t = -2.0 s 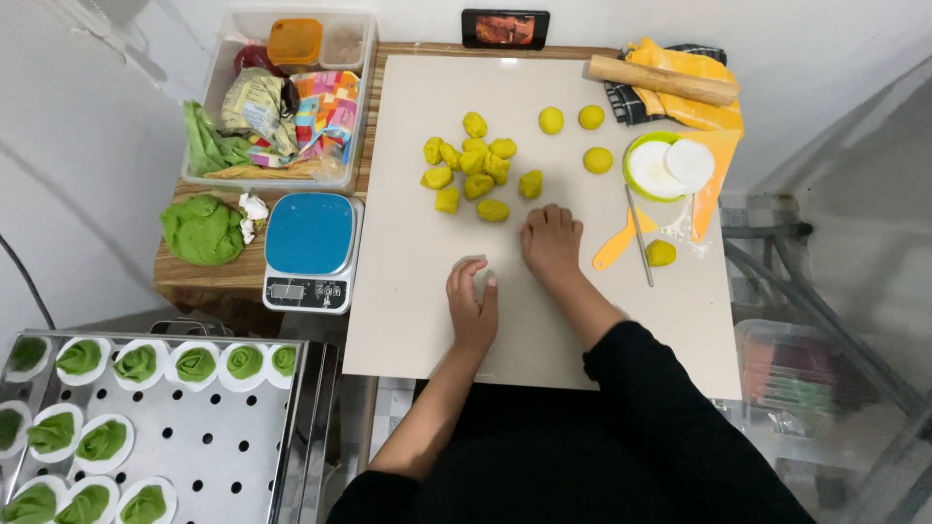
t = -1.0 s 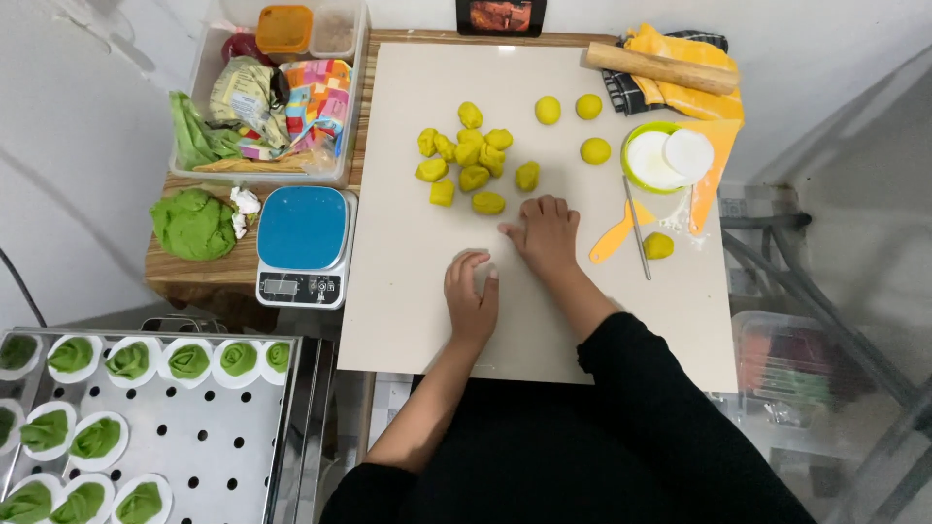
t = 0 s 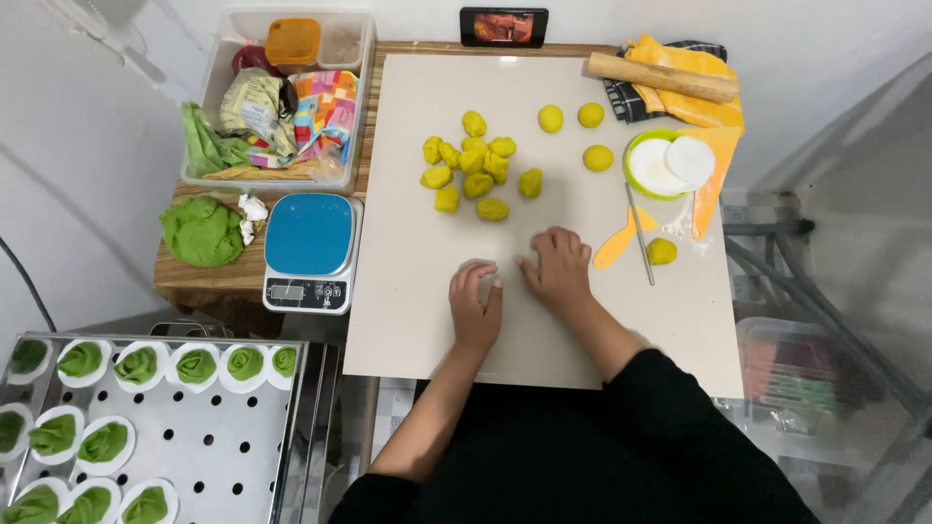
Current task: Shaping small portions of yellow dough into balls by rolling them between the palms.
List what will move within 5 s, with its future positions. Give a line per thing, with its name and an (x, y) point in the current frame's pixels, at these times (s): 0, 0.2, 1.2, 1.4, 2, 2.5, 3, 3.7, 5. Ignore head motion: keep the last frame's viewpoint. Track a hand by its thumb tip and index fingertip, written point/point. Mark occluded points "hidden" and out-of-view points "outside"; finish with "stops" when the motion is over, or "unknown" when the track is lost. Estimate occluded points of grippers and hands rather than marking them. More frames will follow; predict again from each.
yellow dough ball: hidden hidden hidden (537, 268) (543, 263) (548, 258) (543, 255) (535, 250) (556, 158)
yellow dough piece: (530, 182) (530, 182) (530, 182) (530, 182) (530, 182) (530, 182) (530, 182) (530, 182) (526, 200)
left hand: (495, 276)/(497, 267) (492, 278)/(495, 270) (496, 280)/(500, 276) (495, 281)/(500, 276) (500, 278)/(503, 272) (493, 279)/(501, 276) (497, 282)/(503, 277) (470, 266)/(474, 258) (451, 234)/(425, 217)
right hand: (518, 258)/(536, 248) (523, 232)/(536, 224) (503, 250)/(519, 241) (514, 265)/(529, 261) (513, 262)/(534, 258) (586, 209)/(586, 197) (531, 263)/(539, 264) (520, 250)/(536, 238) (529, 203)/(519, 185)

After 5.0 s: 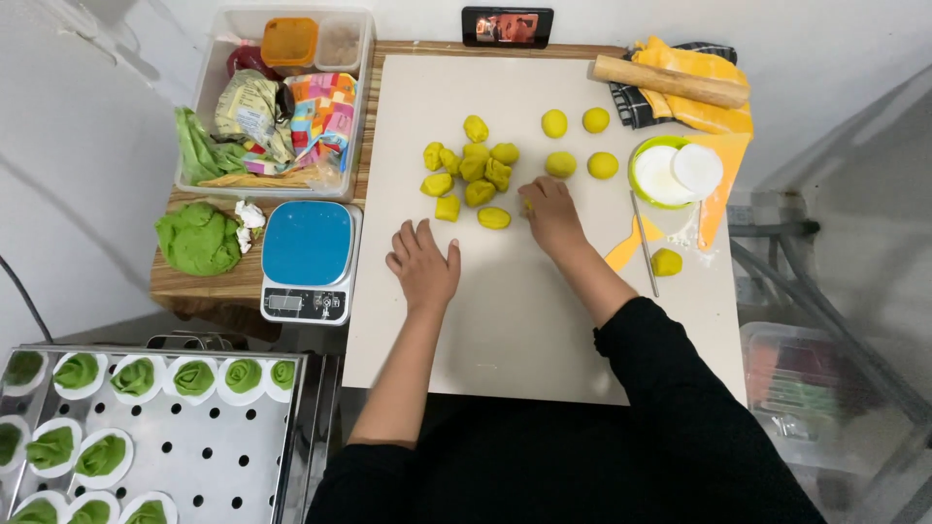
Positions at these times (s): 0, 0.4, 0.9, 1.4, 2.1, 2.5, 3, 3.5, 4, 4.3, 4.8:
yellow dough piece: (529, 207) hidden hidden hidden hidden hidden (540, 263) hidden hidden hidden hidden
right hand: (532, 210)/(522, 191) (544, 313)/(540, 315) (504, 259)/(526, 245) (518, 234)/(527, 209) (526, 297)/(532, 260) (486, 234)/(531, 183) (540, 270)/(539, 249) (531, 271)/(541, 271) (531, 313)/(542, 321) (510, 263)/(525, 244) (543, 259)/(534, 264)

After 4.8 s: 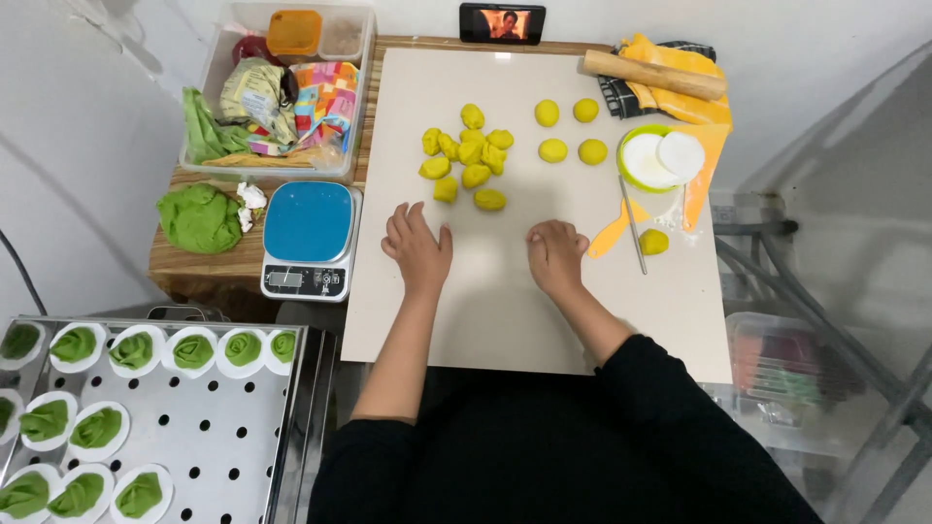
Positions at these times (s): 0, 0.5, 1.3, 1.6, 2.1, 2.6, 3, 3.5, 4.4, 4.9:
yellow dough piece: hidden (545, 271) (549, 281) (540, 276) (537, 273) (510, 288) (512, 303) (527, 286) (529, 301) (524, 292)
left hand: (442, 227)/(422, 207) (540, 292)/(530, 261) (545, 288)/(541, 283) (529, 277)/(533, 278) (525, 282)/(535, 256) (532, 275)/(522, 277) (500, 259)/(509, 293) (503, 253)/(521, 272) (527, 278)/(519, 292) (515, 252)/(508, 281)
right hand: (537, 236)/(529, 244) (578, 265)/(572, 251) (553, 274)/(550, 275) (556, 266)/(541, 267) (535, 276)/(519, 270) (518, 294)/(523, 297) (510, 325)/(518, 312) (528, 293)/(529, 305) (526, 297)/(534, 313) (518, 302)/(528, 301)

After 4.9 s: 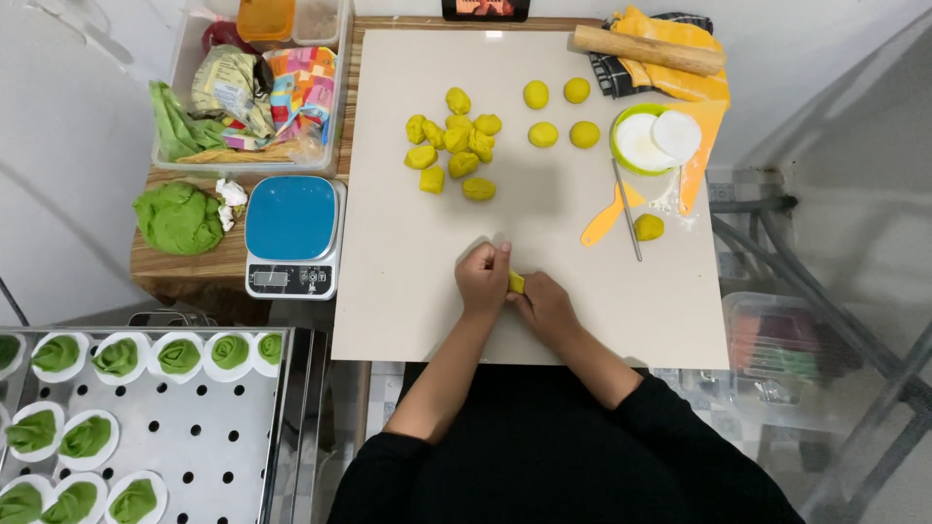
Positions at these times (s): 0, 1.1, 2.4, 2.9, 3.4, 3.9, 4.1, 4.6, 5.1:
yellow dough piece: (515, 282) (514, 283) (495, 280) (499, 278) (496, 279) (505, 275) (515, 266) (504, 283) (498, 271)
left hand: (503, 242)/(498, 272) (491, 253)/(500, 285) (473, 244)/(487, 274) (491, 237)/(489, 264) (477, 253)/(498, 276) (490, 260)/(500, 260) (496, 246)/(489, 262) (489, 245)/(508, 253) (466, 258)/(496, 241)
right hand: (509, 292)/(520, 291) (511, 293)/(530, 300) (493, 297)/(506, 287) (499, 290)/(505, 293) (500, 288)/(508, 294) (508, 278)/(513, 290) (519, 278)/(526, 280) (501, 285)/(511, 287) (498, 297)/(501, 260)

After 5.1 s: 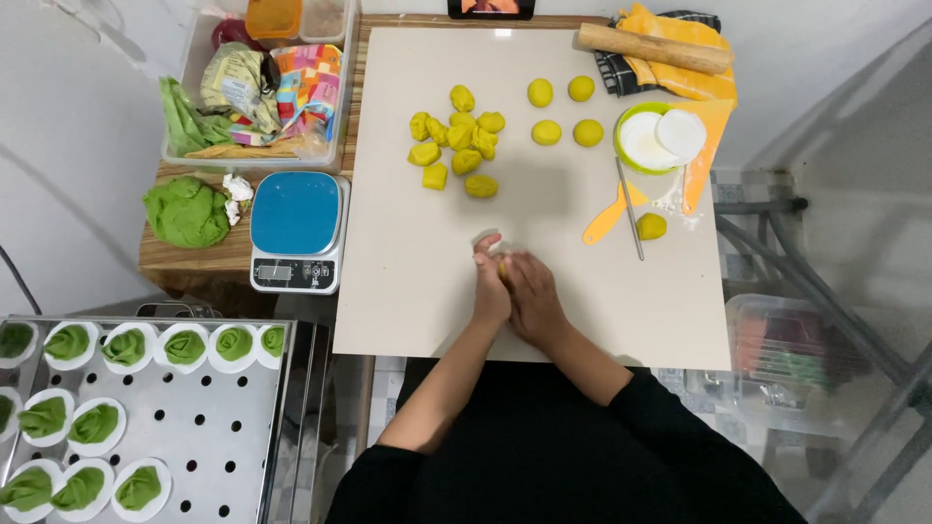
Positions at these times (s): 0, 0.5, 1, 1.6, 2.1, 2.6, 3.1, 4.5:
yellow dough piece: (502, 269) (541, 277) (577, 285) (585, 271) (563, 255) (516, 277) (508, 276) (541, 276)
left hand: (470, 256)/(501, 239) (464, 256)/(509, 240) (453, 254)/(457, 232) (462, 254)/(475, 241) (467, 256)/(477, 243) (531, 288)/(527, 267) (502, 271)/(500, 245) (541, 279)/(550, 261)
right hand: (502, 295)/(506, 258) (526, 276)/(526, 263) (549, 267)/(563, 290) (629, 252)/(580, 268) (564, 247)/(569, 234) (525, 266)/(509, 260) (524, 271)/(505, 268) (553, 267)/(541, 261)

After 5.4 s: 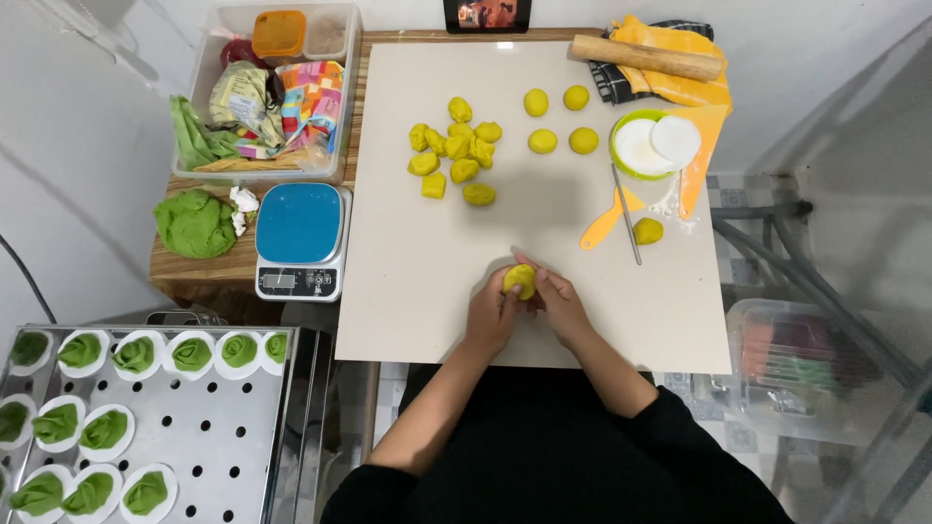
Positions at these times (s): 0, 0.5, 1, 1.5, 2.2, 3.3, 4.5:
left hand: (518, 283)/(522, 265) (519, 285)/(526, 265) (513, 280)/(520, 273) (530, 284)/(531, 272) (526, 292)/(512, 269) (473, 268)/(441, 239) (460, 267)/(437, 240)
right hand: (540, 267)/(521, 257) (524, 281)/(515, 268) (525, 281)/(511, 261) (536, 278)/(530, 270) (541, 277)/(522, 257) (497, 210)/(514, 177) (494, 227)/(513, 224)

